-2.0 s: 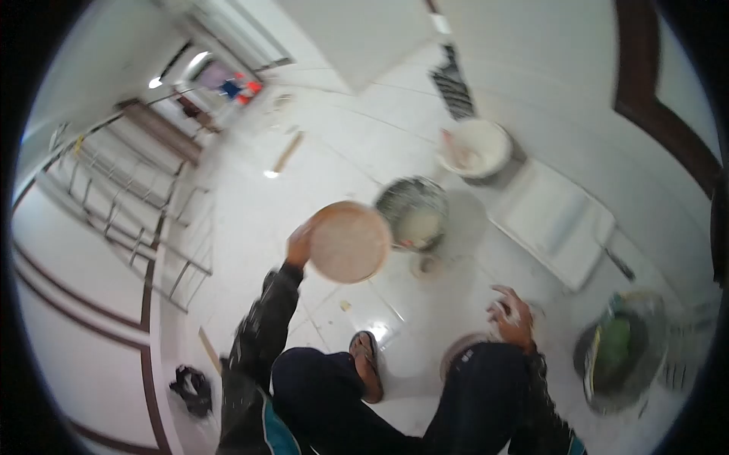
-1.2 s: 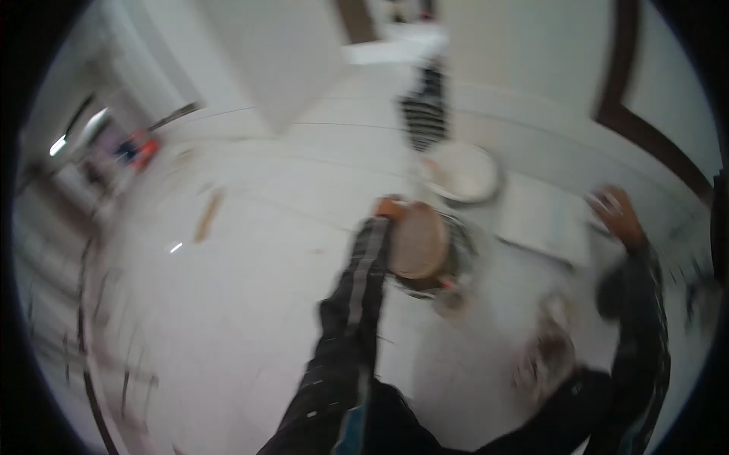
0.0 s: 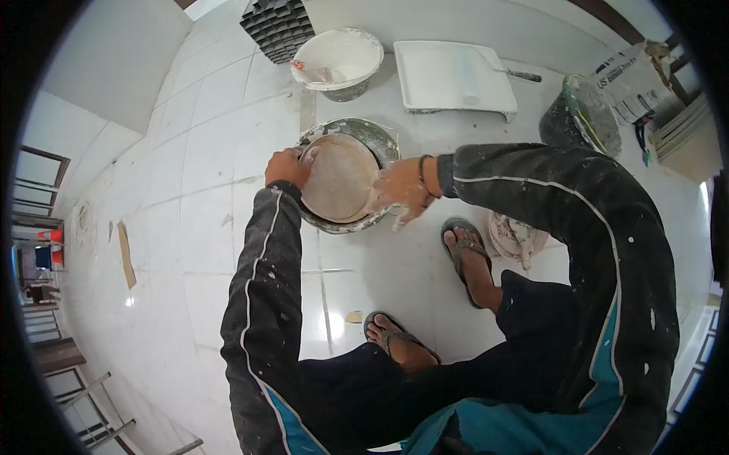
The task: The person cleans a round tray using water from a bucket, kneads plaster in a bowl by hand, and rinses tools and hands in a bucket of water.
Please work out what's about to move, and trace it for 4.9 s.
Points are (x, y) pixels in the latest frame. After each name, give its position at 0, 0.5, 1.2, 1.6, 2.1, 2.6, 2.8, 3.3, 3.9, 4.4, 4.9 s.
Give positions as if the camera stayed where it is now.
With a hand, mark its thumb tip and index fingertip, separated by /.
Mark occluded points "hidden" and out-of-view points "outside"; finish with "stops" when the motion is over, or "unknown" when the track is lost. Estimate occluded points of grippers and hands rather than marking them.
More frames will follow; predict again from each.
round brown tray: (339, 179) (342, 179) (320, 185) (305, 201) (316, 183) (323, 184) (323, 184) (319, 177) (317, 178) (309, 181) (315, 177)
paintbrush with orange handle: (380, 196) (365, 157) (311, 129) (296, 184) (323, 179) (270, 178) (269, 158) (258, 176) (256, 209) (296, 151) (289, 212)
left hand: (316, 151)/(303, 152) (333, 149)/(316, 146) (275, 175)/(272, 172) (259, 211)/(261, 203) (276, 200)/(269, 187) (266, 196)/(275, 178) (266, 201)/(276, 185) (281, 208)/(277, 193) (270, 201)/(276, 185) (272, 200)/(267, 187) (263, 203)/(270, 185)
right hand: (403, 220)/(375, 207) (375, 176)/(362, 173) (321, 142)/(324, 140) (317, 183)/(305, 187) (345, 179)/(339, 176) (300, 190)/(289, 184) (299, 167)/(282, 163) (291, 171)/(277, 160) (296, 189)/(286, 183) (305, 140)/(301, 136) (311, 192)/(302, 192)

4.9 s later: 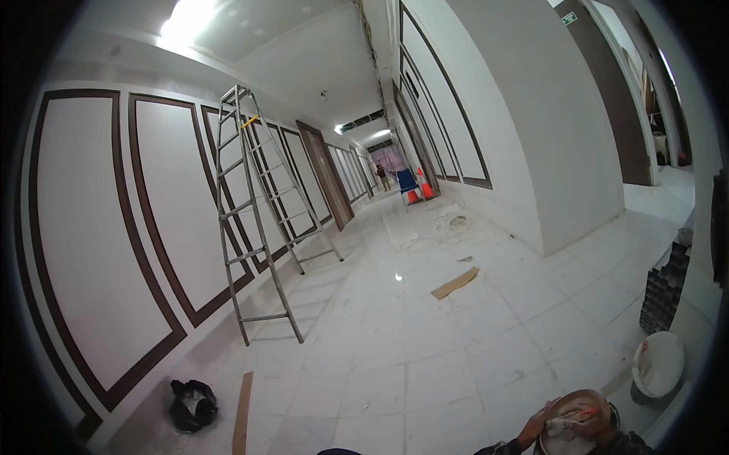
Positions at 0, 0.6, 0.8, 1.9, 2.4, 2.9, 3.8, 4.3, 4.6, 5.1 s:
paintbrush with orange handle: (569, 420) (594, 394) (596, 392) (592, 402) (562, 413) (592, 393) (567, 405) (592, 397) (575, 421) (573, 399)
left hand: (548, 402)/(559, 400) (560, 412)/(564, 402) (562, 416)/(565, 404) (558, 412)/(562, 402) (561, 417)/(563, 405) (562, 411)/(566, 401) (559, 411)/(564, 401) stops
right hand: (567, 428)/(565, 423) (588, 396)/(592, 390) (591, 395)/(596, 388) (589, 405)/(596, 396) (554, 423)/(552, 415) (581, 400)/(581, 390) (557, 418)/(555, 410) (586, 403)/(590, 398) (568, 433)/(569, 427) (571, 410)/(567, 403)

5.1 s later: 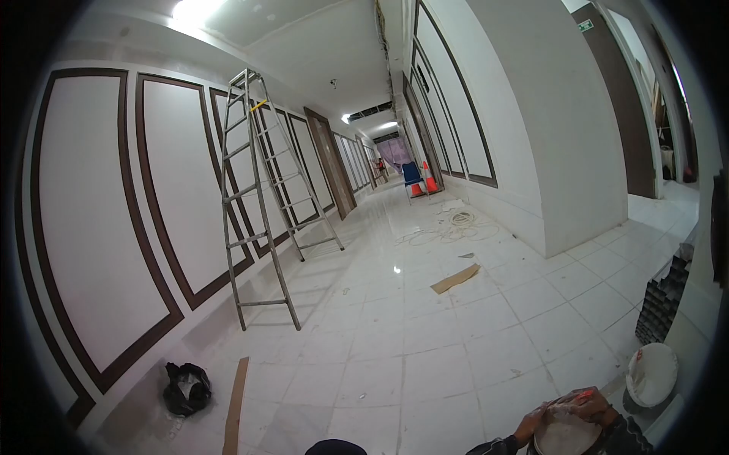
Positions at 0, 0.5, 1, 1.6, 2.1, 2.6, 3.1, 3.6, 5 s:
paintbrush with orange handle: (568, 402) (583, 410) (564, 421) (590, 397) (569, 418) (587, 394) (573, 415) (571, 407) (589, 397)
right hand: (566, 413)/(562, 405) (581, 417)/(580, 407) (561, 427)/(558, 417) (582, 403)/(586, 395) (564, 430)/(563, 426) (581, 399)/(581, 396) (569, 429)/(570, 423) (565, 410)/(565, 406) (584, 395)/(586, 390)

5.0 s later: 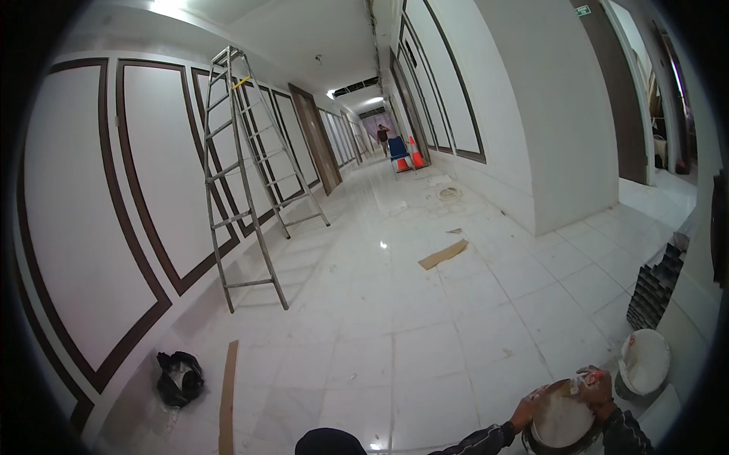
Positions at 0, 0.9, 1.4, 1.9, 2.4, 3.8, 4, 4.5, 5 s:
paintbrush with orange handle: (583, 382) (583, 373) (573, 394) (581, 377) (570, 384) (581, 396) (570, 401) (582, 379) (557, 400)
right hand: (579, 380)/(580, 375) (578, 376)/(578, 369) (568, 412)/(566, 406) (575, 378)/(574, 372) (567, 383)/(567, 376) (583, 410)/(577, 410) (566, 417)/(568, 411) (581, 387)/(580, 380) (557, 407)/(552, 399)

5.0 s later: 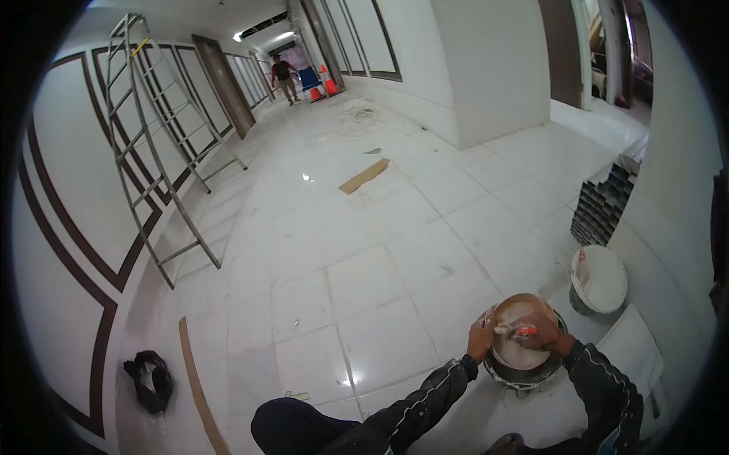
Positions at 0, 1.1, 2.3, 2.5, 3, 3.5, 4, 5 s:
paintbrush with orange handle: (514, 330) (544, 311) (522, 319) (521, 314) (514, 330) (518, 319) (553, 294) (539, 312)
right hand: (516, 338)/(508, 328) (546, 322)/(542, 315) (519, 334)/(519, 324) (513, 324)/(511, 321) (515, 342)/(506, 329) (519, 333)/(514, 324) (548, 296)/(545, 288) (538, 330)/(533, 321)

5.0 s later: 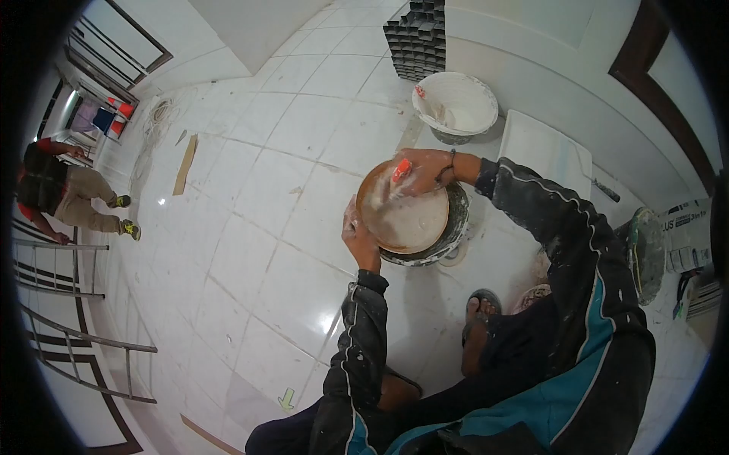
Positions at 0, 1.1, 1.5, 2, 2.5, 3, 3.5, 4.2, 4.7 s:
paintbrush with orange handle: (392, 183) (423, 179) (430, 180) (417, 210) (395, 211) (396, 210) (434, 199) (421, 195) (419, 234)
right hand: (403, 202)/(393, 195) (435, 184)/(423, 184) (439, 199)/(431, 199) (427, 217)/(411, 216) (400, 206)/(381, 200) (411, 216)/(392, 215) (439, 207)/(431, 209) (428, 202)/(413, 195) (432, 234)/(415, 239)

